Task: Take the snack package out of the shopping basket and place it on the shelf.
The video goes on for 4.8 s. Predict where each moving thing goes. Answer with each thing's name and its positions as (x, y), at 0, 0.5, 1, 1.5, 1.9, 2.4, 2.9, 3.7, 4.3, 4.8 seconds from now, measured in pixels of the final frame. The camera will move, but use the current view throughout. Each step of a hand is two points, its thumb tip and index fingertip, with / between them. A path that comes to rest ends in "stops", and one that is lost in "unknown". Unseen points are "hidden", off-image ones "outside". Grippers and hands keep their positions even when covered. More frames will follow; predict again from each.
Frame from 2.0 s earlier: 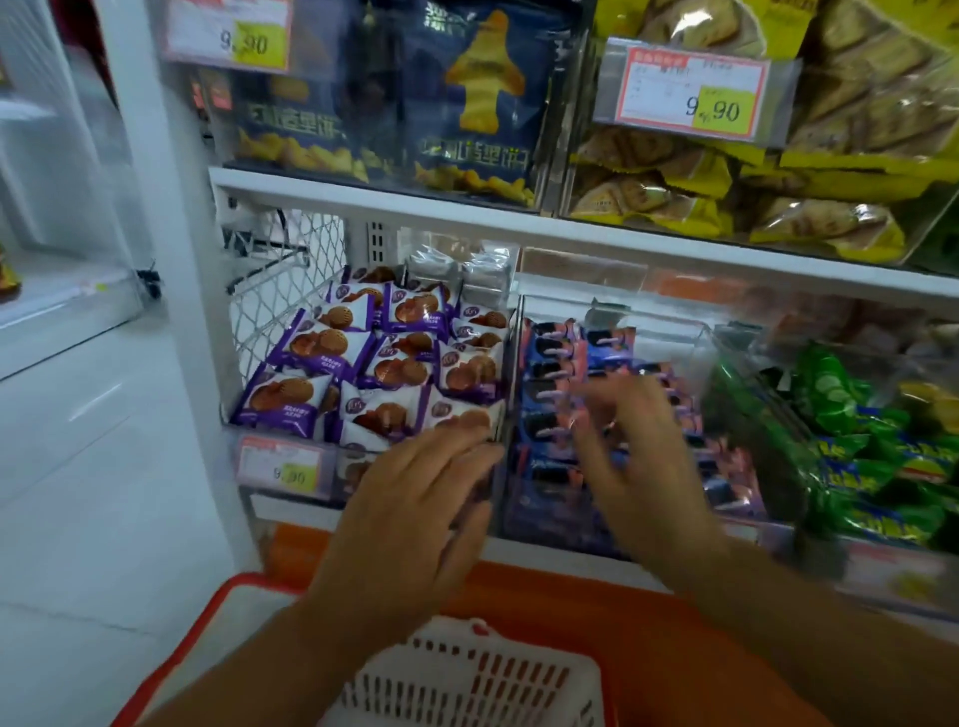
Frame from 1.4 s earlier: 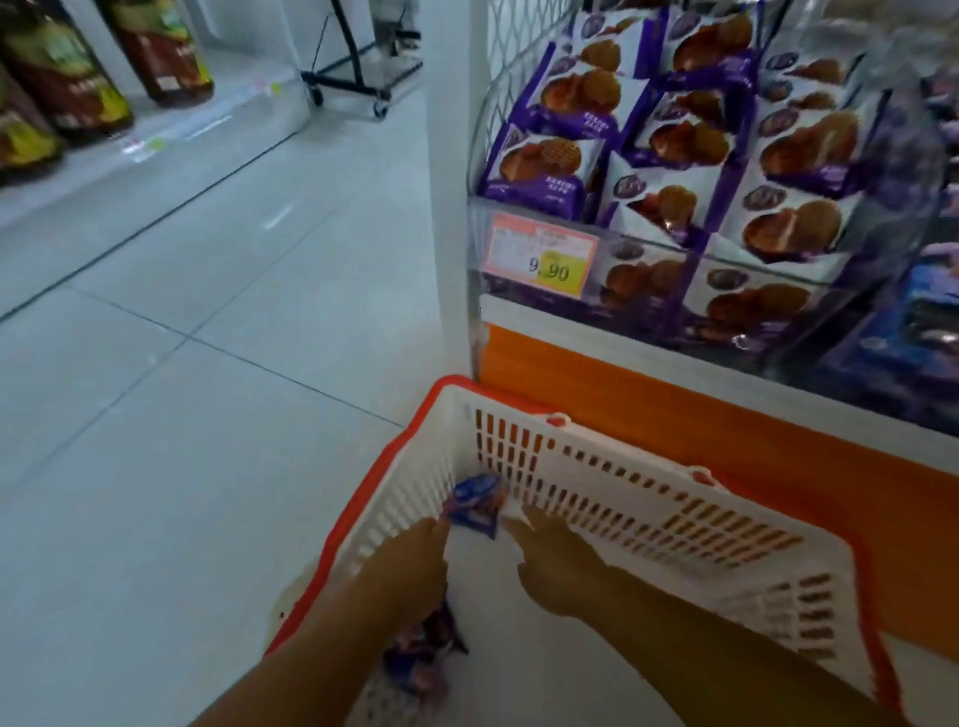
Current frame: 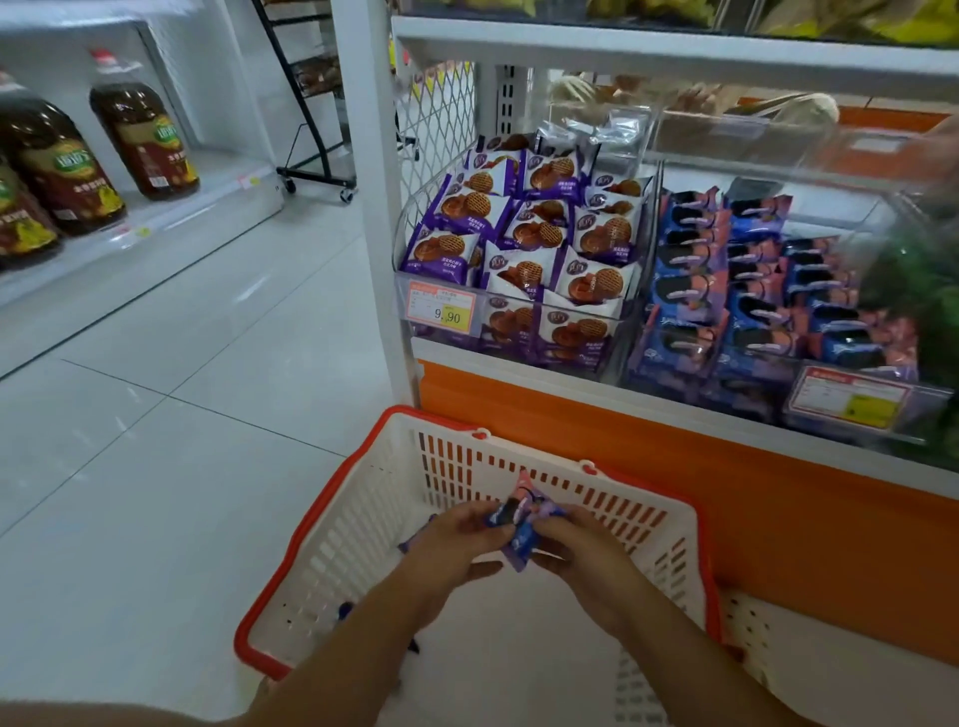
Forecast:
blue and pink cookie packet: (523, 520) (564, 485) (831, 220) (758, 219) (761, 210) stops
blue and pink cookie packet: (418, 537) (418, 537) (418, 537) (418, 537) (418, 537) (427, 541) (480, 603) (542, 528) (612, 428) (788, 225)
left hand: (516, 527)/(512, 505) (552, 483)/(545, 440) (672, 265)/(678, 206) (667, 264)/(675, 219) (516, 382)/(521, 368) (389, 562)/(383, 534) (415, 582)/(399, 567) (529, 527)/(522, 499) (562, 400)/(585, 393) (656, 290)/(662, 227)
right hand: (525, 526)/(531, 498) (573, 482)/(581, 461) (832, 218)/(837, 198) (758, 227)/(761, 213) (611, 344)/(595, 324) (446, 566)/(422, 526) (470, 618)/(481, 586) (564, 506)/(562, 506) (633, 429)/(630, 392) (809, 218)/(800, 206)

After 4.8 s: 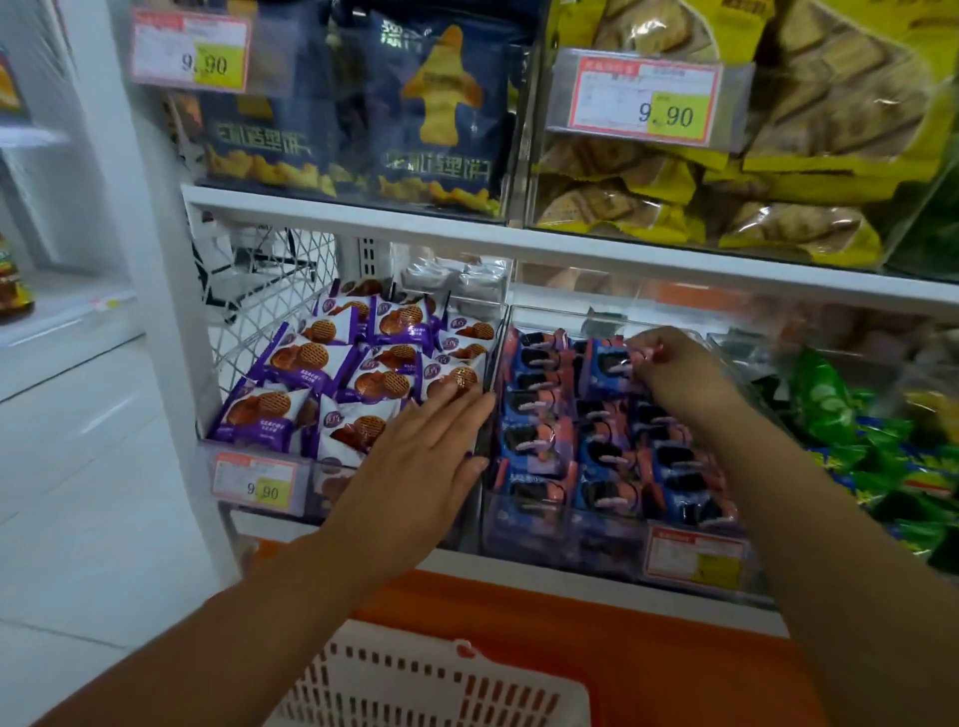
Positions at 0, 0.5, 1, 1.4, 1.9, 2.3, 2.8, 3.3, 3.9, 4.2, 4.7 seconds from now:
blue and pink cookie packet: (617, 367) (607, 388) stops
purple and white biscuit packet: outside outside outside outside outside outside outside outside (455, 308) (462, 310) (462, 326)
left hand: (485, 455)/(489, 385) (395, 532)/(405, 480) outside outside outside outside outside (320, 707)/(341, 671) (341, 415)/(353, 356) (350, 395)/(365, 349) (336, 397)/(362, 354)
right hand: (632, 362)/(623, 352) (639, 303)/(641, 281) outside outside outside outside outside (350, 711)/(371, 641) (467, 318)/(465, 286) (474, 317)/(470, 296) (468, 317)/(469, 286)

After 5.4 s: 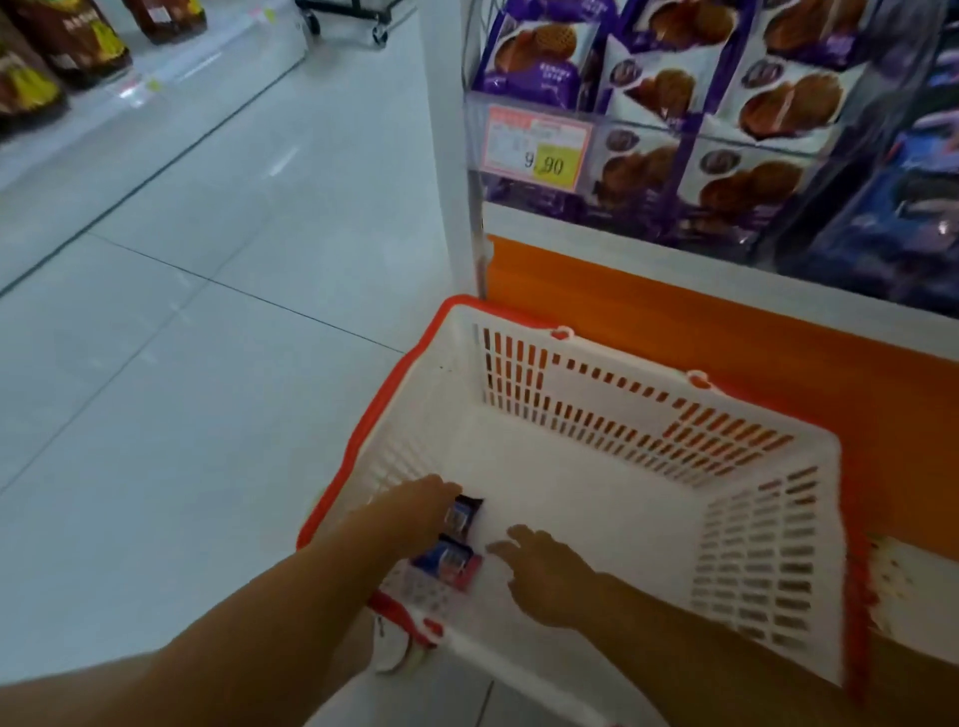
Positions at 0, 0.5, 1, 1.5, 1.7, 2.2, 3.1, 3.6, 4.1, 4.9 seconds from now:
blue and pink cookie packet: (462, 517) (494, 507) (578, 470) (657, 460) (726, 431) outside outside outside stops
blue and pink cookie packet: (448, 562) (448, 562) (448, 562) (448, 562) hidden hidden hidden hidden (448, 559) (488, 567)
left hand: (443, 519)/(454, 494) (441, 512)/(449, 475) (575, 502)/(577, 469) (642, 472)/(644, 441) (704, 446)/(713, 417) outside outside (710, 309)/(739, 271) (439, 505)/(450, 480) (464, 531)/(475, 510)
right hand: (511, 565)/(484, 527) (521, 583)/(506, 552) (606, 459)/(591, 453) (678, 455)/(667, 437) (750, 434)/(742, 415) outside outside outside/(952, 157) (468, 571)/(457, 553) (546, 577)/(527, 550)

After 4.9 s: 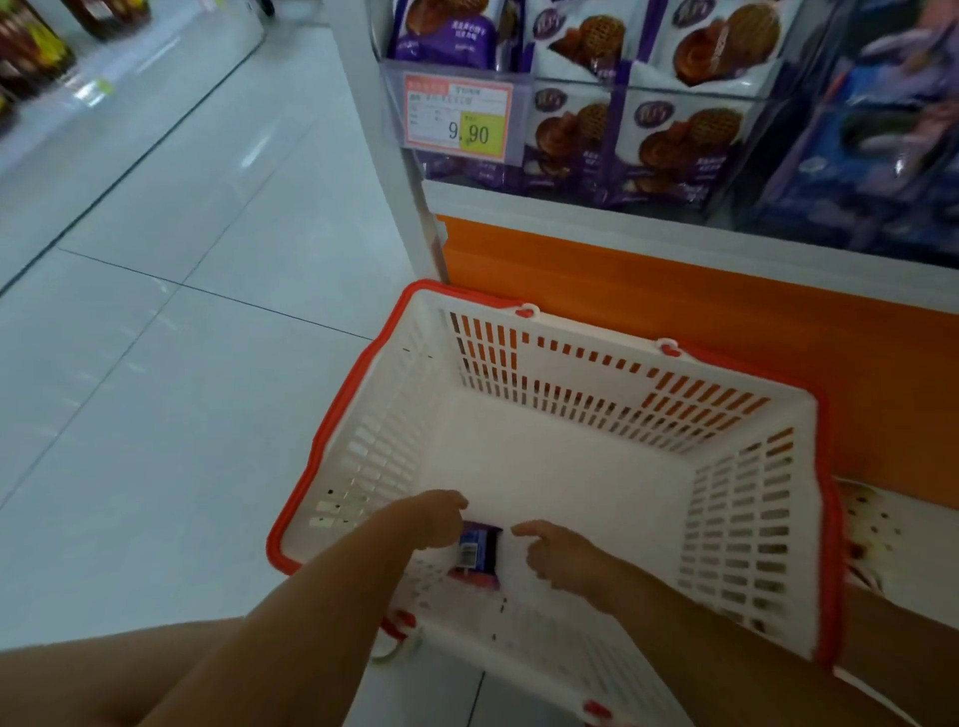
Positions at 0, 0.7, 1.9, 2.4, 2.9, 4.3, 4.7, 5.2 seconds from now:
blue and pink cookie packet: (477, 553) (522, 480) outside outside outside outside stops
left hand: (448, 520)/(461, 498) (502, 497)/(513, 473) outside outside outside outside outside (870, 67)/outside
right hand: (534, 559)/(516, 533) (530, 459)/(517, 484) outside outside outside outside outside outside

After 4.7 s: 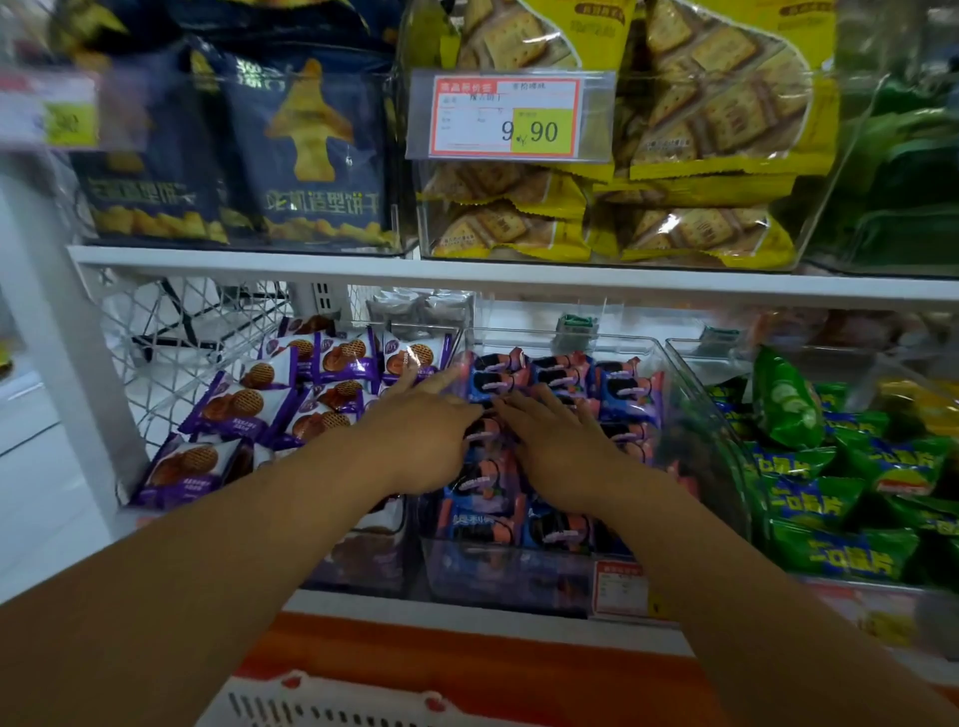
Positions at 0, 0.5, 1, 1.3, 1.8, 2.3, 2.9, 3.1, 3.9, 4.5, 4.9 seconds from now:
left hand: (461, 436)/(486, 388) (461, 490)/(486, 446) (463, 527)/(493, 506) (551, 543)/(576, 498) (607, 494)/(631, 472) (590, 469)/(616, 453) (611, 489)/(603, 489) (607, 477)/(607, 477) (545, 490)/(561, 456) (545, 488)/(555, 459) (544, 488)/(557, 450)
right hand: (518, 442)/(497, 387) (497, 465)/(488, 432) (623, 490)/(557, 470) (662, 541)/(616, 496) (688, 492)/(658, 477) (663, 464)/(656, 458) (694, 474)/(678, 467) (692, 467)/(675, 455) (597, 494)/(577, 448) (574, 463)/(543, 441) (574, 475)/(561, 470)

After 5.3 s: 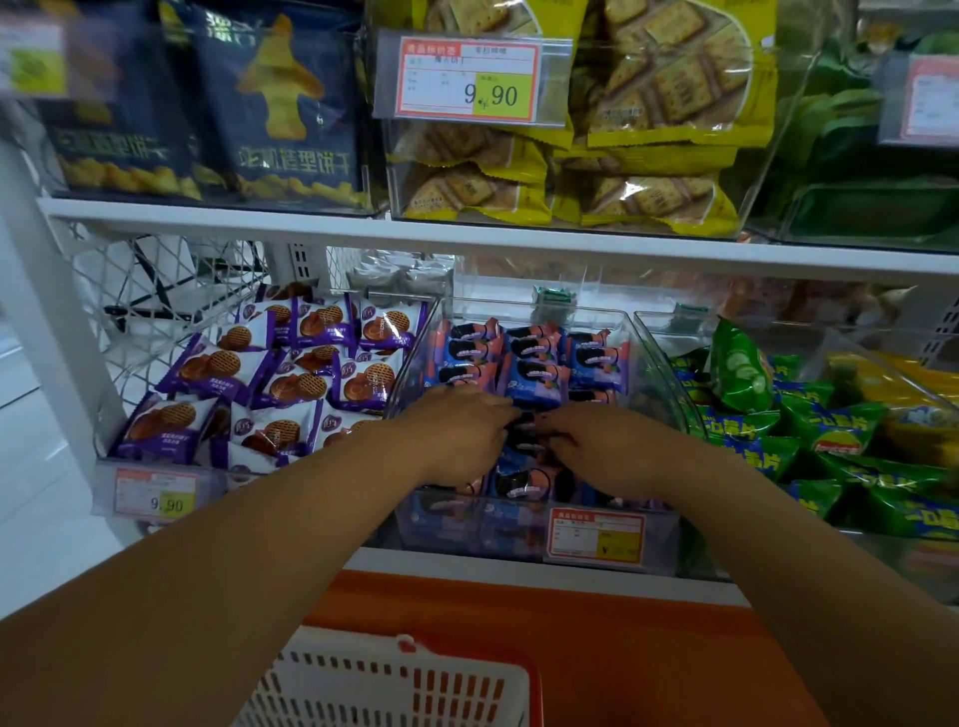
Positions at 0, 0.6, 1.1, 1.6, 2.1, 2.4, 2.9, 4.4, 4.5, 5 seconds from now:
left hand: (507, 425)/(524, 406) (515, 412)/(529, 371) (506, 436)/(524, 413) (485, 434)/(508, 400) (174, 426)/(194, 364) (209, 465)/(227, 400) (233, 411)/(247, 368) (252, 448)/(273, 444) (238, 450)/(264, 448) (159, 436)/(195, 400)
right hand: (546, 438)/(535, 441) (535, 421)/(535, 374) (559, 444)/(530, 438) (546, 440)/(513, 427) (353, 401)/(322, 382) (272, 492)/(289, 439) (225, 443)/(249, 404) (319, 447)/(327, 396) (322, 437)/(325, 392) (248, 452)/(276, 447)

